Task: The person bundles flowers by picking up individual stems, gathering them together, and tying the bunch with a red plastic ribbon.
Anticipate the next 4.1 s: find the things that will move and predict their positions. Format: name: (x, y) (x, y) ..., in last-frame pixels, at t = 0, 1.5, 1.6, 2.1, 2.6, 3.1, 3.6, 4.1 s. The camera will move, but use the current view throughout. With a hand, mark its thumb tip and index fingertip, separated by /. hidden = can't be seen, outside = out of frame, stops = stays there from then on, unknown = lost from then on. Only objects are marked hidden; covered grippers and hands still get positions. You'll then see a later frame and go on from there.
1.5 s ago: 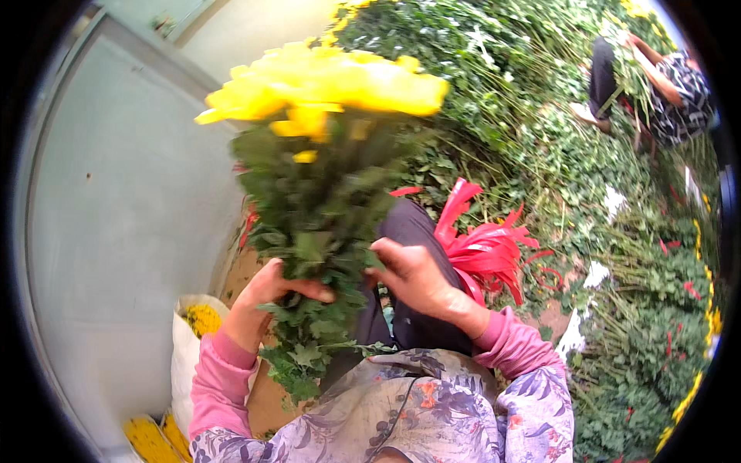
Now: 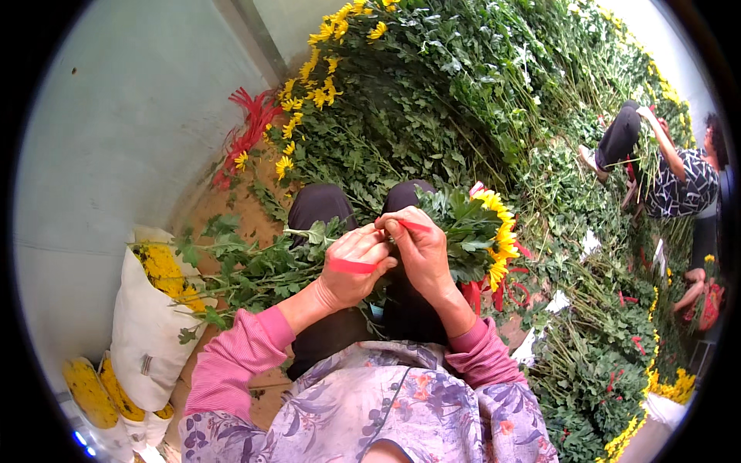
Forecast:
red plastic ribbon strip: (370, 252) (380, 239) (384, 238) (382, 238) (385, 229) (379, 256) (390, 261) (367, 247)
left hand: (391, 258)/(384, 246) (377, 219)/(369, 214) (379, 218)/(371, 215) (368, 217)/(369, 214) (363, 222)/(367, 215) (336, 229)/(332, 223) (381, 230)/(372, 238) (376, 255)/(382, 245)
right hand: (388, 224)/(384, 223) (385, 226)/(379, 213) (388, 226)/(382, 212) (385, 230)/(380, 214) (383, 230)/(380, 221) (415, 278)/(421, 272) (403, 236)/(405, 251) (383, 236)/(383, 233)

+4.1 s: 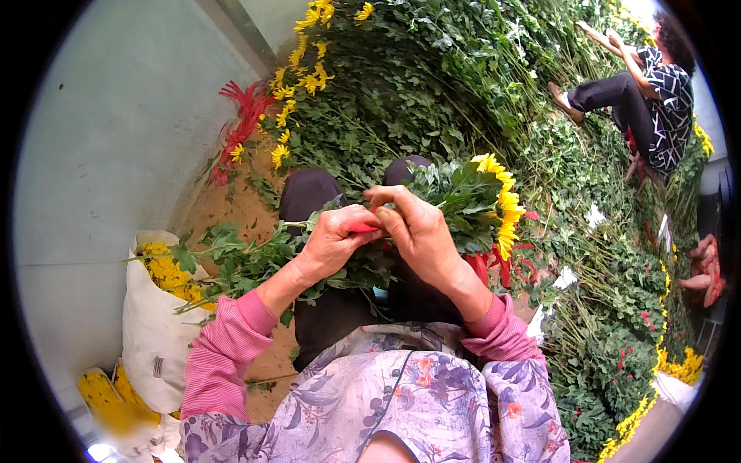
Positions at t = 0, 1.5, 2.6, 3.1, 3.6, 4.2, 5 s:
bunch of yellow chrysanthemums: (370, 241) (357, 247) (352, 242) (350, 238) (364, 242) (616, 264) (574, 397)
red plastic ribbon strip: (366, 228) (378, 223) (418, 188) (417, 188) (377, 203) (654, 277) (589, 438)
left hand: (376, 236)/(381, 225) (374, 233)/(376, 223) (248, 320)/(200, 299) (245, 320)/(239, 313) (218, 310)/(223, 302) (263, 230)/(266, 225) (372, 130)/(374, 120)
right hand: (381, 215)/(381, 212) (388, 230)/(389, 224) (427, 250)/(387, 201) (429, 243)/(395, 201) (421, 244)/(389, 208) (624, 267)/(626, 247) (556, 395)/(569, 390)

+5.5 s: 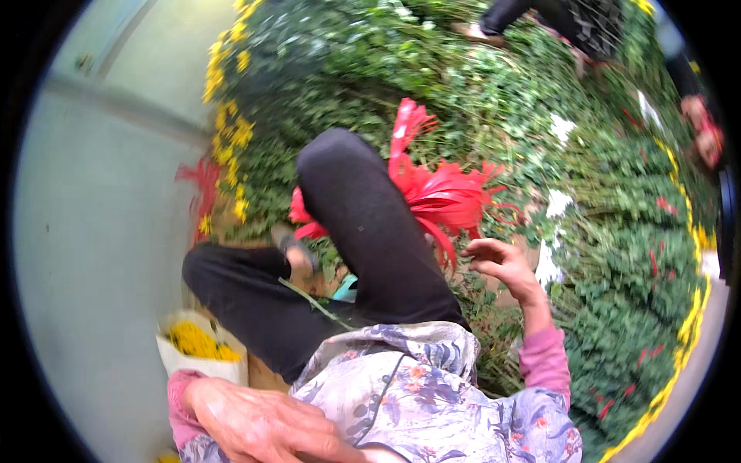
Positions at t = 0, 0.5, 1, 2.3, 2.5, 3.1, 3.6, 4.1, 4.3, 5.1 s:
left hand: outside outside outside (304, 427)/(311, 428) (305, 439)/(312, 442) (357, 422)/(365, 426) (360, 448)/(370, 450) (355, 439)/(365, 441) (359, 430)/(369, 432) (316, 415)/(318, 417)
right hand: (477, 268)/(469, 251) outside (484, 457)/(425, 407) (480, 348)/(479, 347) (495, 325)/(489, 328) (487, 292)/(491, 305) (493, 294)/(497, 302) (497, 296)/(499, 301) (501, 295)/(502, 299) (490, 290)/(490, 289)

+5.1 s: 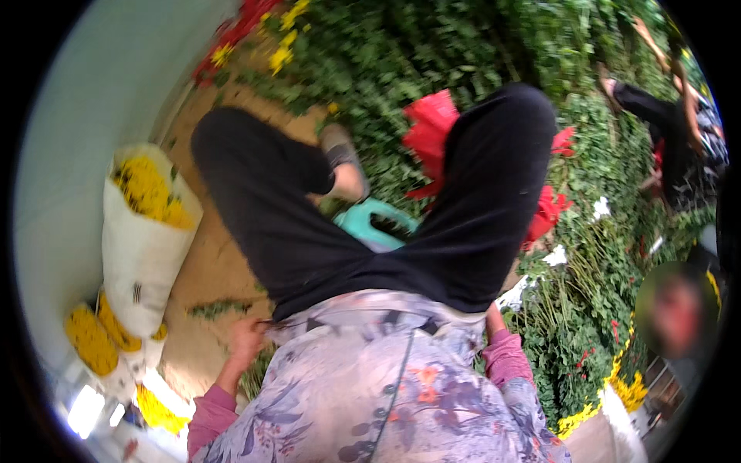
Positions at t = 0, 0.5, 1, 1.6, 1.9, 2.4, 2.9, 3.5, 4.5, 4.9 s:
bunch of yellow chrysanthemums: hidden hidden hidden hidden hidden (342, 84) (278, 58) (227, 67) (263, 59) (286, 41)
left hand: (266, 330)/(266, 331) (166, 203)/(166, 199) (349, 82)/(356, 78) (383, 118)/(391, 106) (368, 199)/(371, 193) (356, 127)/(354, 114) (280, 56)/(284, 57) (234, 67)/(240, 65) (280, 62)/(279, 66) (286, 36)/(290, 38)
right hand: (477, 293)/(475, 289) (480, 246)/(481, 244) (527, 218)/(532, 212) (584, 239)/(580, 234) (554, 36)/(550, 29) (386, 114)/(386, 113) (344, 122)/(344, 123) (374, 92)/(383, 74) (370, 104)/(369, 91) (366, 112)/(366, 92)

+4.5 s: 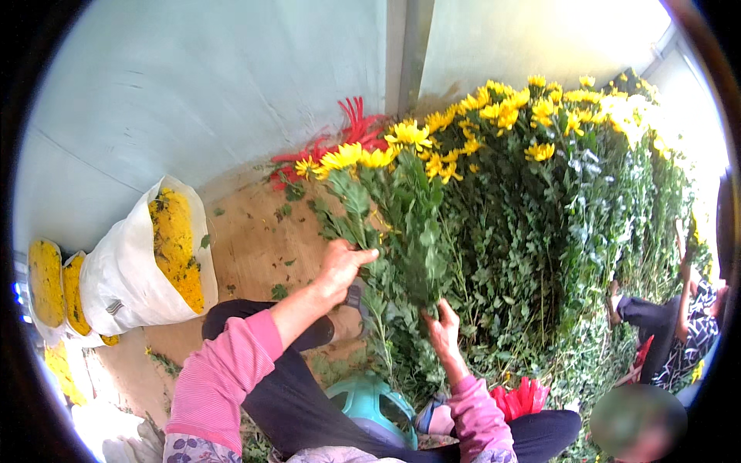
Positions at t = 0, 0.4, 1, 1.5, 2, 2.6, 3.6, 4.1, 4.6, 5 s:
bunch of yellow chrysanthemums: (361, 237) (390, 233) (364, 233) (356, 230) (382, 225) (390, 226) (412, 241) (361, 229) (264, 233) (253, 226)
left hand: (376, 253)/(371, 253) (405, 253)/(403, 250) (371, 243)/(375, 241) (359, 243)/(368, 240) (397, 234)/(401, 235) (393, 254)/(401, 238) (394, 279)/(409, 265) (358, 250)/(364, 244) (263, 243)/(265, 225) (256, 240)/(260, 224)
right hand: (423, 312)/(426, 300) (418, 321)/(427, 305) (394, 332)/(402, 310) (431, 291)/(438, 289) (425, 316)/(436, 305) (427, 330)/(432, 329) (392, 342)/(399, 322) (353, 325)/(360, 305) (416, 302)/(423, 293) (432, 306)/(433, 300)

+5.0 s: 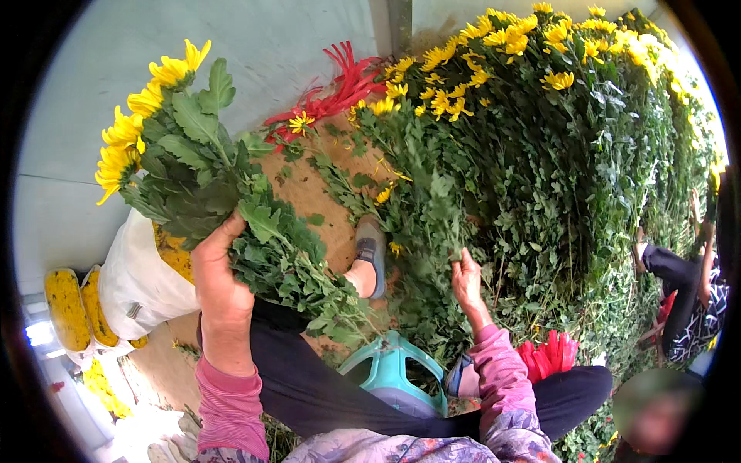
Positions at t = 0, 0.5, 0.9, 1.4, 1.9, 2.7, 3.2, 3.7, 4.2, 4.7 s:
bunch of yellow chrysanthemums: (232, 203) (207, 187) (210, 190) (233, 185) (230, 182) (262, 166) (296, 155) (393, 171) (373, 200) (292, 184)
single yellow chrysanthemum stem: (342, 185) (356, 187) (392, 201) (435, 244) (435, 244) (437, 263) (471, 232) (425, 242) hidden hidden
left hand: (237, 218)/(241, 198) (229, 221)/(233, 200) (219, 199)/(224, 182) (235, 189)/(234, 168) (228, 211)/(238, 189) (249, 179)/(260, 158) (319, 174)/(314, 156) (403, 191)/(413, 183) (381, 180)/(370, 165) (268, 142)/(281, 133)
right hand: (453, 258)/(453, 252) (379, 227)/(387, 222) (412, 234)/(421, 228) (460, 257)/(470, 238) (386, 235)/(392, 228) (395, 270)/(395, 266) (497, 213)/(481, 223) (479, 216)/(455, 214) (372, 354)/(355, 344) (454, 265)/(458, 258)

